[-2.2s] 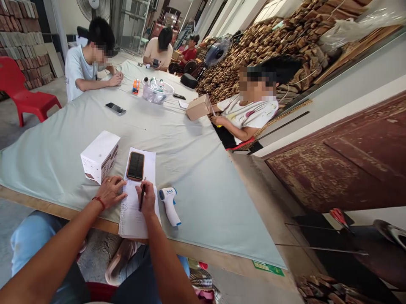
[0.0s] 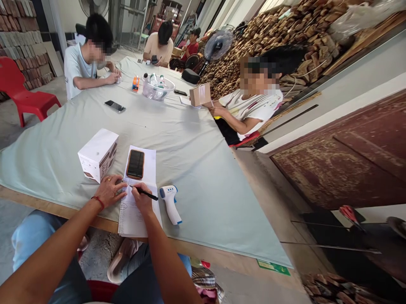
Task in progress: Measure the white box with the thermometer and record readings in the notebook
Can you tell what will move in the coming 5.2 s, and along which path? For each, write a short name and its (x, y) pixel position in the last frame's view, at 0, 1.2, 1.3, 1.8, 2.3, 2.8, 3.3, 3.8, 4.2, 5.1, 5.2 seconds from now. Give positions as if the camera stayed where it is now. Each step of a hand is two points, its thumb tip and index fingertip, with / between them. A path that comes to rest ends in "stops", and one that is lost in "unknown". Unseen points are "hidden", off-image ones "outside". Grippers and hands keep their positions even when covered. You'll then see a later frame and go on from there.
white printed box: (98, 155) (98, 155) (98, 155) (95, 153) (103, 158) (109, 160) (109, 160) (108, 160) (88, 148) stops
white and blue infrared thermometer: (170, 203) (170, 203) (170, 203) (170, 203) (166, 189) (124, 184) (122, 185) (121, 186) (146, 190) (177, 204) (177, 204)
black pen: (145, 193) (145, 193) (147, 194) (137, 195) (142, 193) (142, 193) (142, 193) (142, 193) (142, 193) (138, 194) (137, 197)
left hand: (126, 193)/(127, 186) (126, 193)/(126, 186) (125, 192)/(126, 186) (106, 174)/(83, 163) (94, 172)/(93, 163) (98, 171)/(97, 163) (97, 172)/(95, 163) (99, 172)/(94, 163) (97, 171)/(70, 161) (121, 191)/(125, 186) (121, 191)/(125, 187)
right hand: (134, 188)/(132, 189) (136, 188)/(135, 190) (138, 186)/(136, 187) (155, 192)/(149, 178) (159, 194)/(158, 194) (119, 189)/(119, 195) (117, 189)/(118, 195) (114, 191)/(116, 196) (139, 193)/(139, 189) (151, 190)/(145, 183) (148, 189)/(141, 184)

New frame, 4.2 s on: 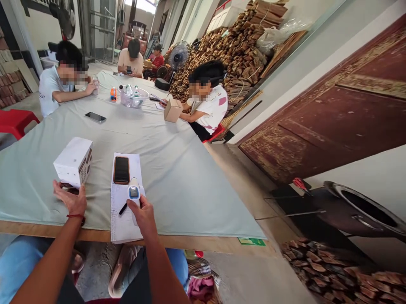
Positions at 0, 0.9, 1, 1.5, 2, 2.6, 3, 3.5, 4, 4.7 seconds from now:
white and blue infrared thermometer: (134, 195) (165, 204) stops
black pen: (123, 209) (128, 201) (128, 204) (139, 193) (131, 196) stops
left hand: (85, 184)/(55, 179) (112, 201)/(115, 195) stops
right hand: (128, 199)/(128, 196) (140, 195)/(134, 189) (138, 194)/(130, 191) (126, 192)/(124, 191) (122, 195)/(120, 195) (122, 195)/(120, 195) (123, 195)/(120, 196) (124, 195)/(121, 195) (124, 195)/(122, 195) (129, 192)/(126, 191)

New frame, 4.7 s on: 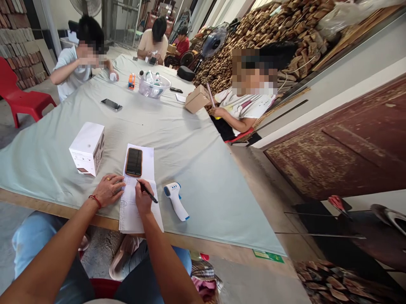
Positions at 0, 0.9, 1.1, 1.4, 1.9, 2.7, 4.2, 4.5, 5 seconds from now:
white printed box: (88, 148) (103, 158) (106, 160) (107, 159) (107, 160) (88, 152) stops
white and blue infrared thermometer: (176, 201) (172, 192) (138, 189) (123, 181) (121, 182) (148, 187) (175, 199) stops
right hand: (140, 184)/(136, 183) (168, 195)/(170, 191) (135, 194)/(133, 199) (118, 188)/(116, 195) (116, 187)/(117, 195) (142, 191)/(143, 187) (138, 186)/(138, 187) (133, 187)/(132, 188) (133, 187)/(131, 189)

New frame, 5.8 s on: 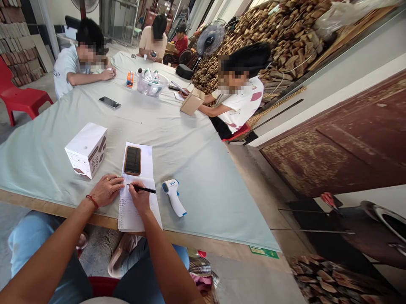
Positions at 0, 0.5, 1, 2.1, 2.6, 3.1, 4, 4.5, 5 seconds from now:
white printed box: (86, 149) (86, 149) (86, 149) (87, 148) (102, 158) (106, 158) (104, 158) (96, 155) (86, 150)
white and blue infrared thermometer: (173, 197) (173, 197) (173, 197) (173, 197) (172, 190) (121, 179) (121, 180) (147, 190) (172, 197)
left hand: (119, 189)/(125, 188) (119, 189)/(126, 187) (120, 189)/(125, 187) (96, 169)/(64, 162) (93, 169)/(89, 161) stops
right hand: (132, 185)/(131, 187) (133, 185)/(131, 187) (132, 185)/(131, 187) (148, 185)/(144, 175) (168, 193)/(172, 192) (114, 184)/(113, 191) (114, 183)/(115, 191) (142, 190)/(139, 194) (165, 199)/(159, 198)

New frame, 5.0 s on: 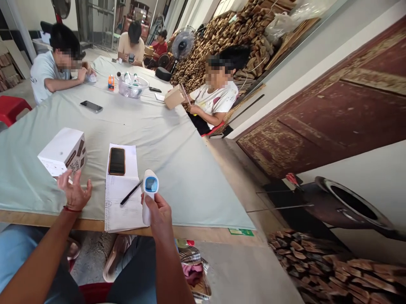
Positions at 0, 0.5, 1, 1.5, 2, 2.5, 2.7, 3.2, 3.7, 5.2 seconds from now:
white and blue infrared thermometer: (150, 193) (161, 185) (161, 192) stops
left hand: (91, 181)/(81, 171) (105, 190)/(111, 189) (105, 192)/(110, 192) stops
right hand: (145, 196)/(141, 196) (158, 190)/(162, 185) (139, 188)/(134, 187) (118, 188)/(117, 187) stops

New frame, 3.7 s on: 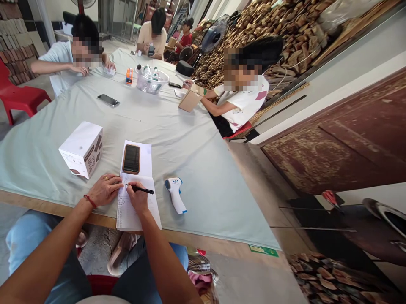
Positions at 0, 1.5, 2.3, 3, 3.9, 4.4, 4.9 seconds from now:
left hand: (118, 189)/(124, 187) (118, 189)/(124, 187) (118, 189)/(124, 186) (118, 189)/(124, 187) (119, 190)/(123, 187) (99, 172)/(73, 162) (88, 169)/(74, 158)
right hand: (129, 185)/(128, 186) (130, 184)/(129, 185) (130, 185)/(128, 185) (131, 185)/(129, 185) (133, 184)/(131, 184) (142, 182)/(141, 172) (167, 189)/(177, 183)

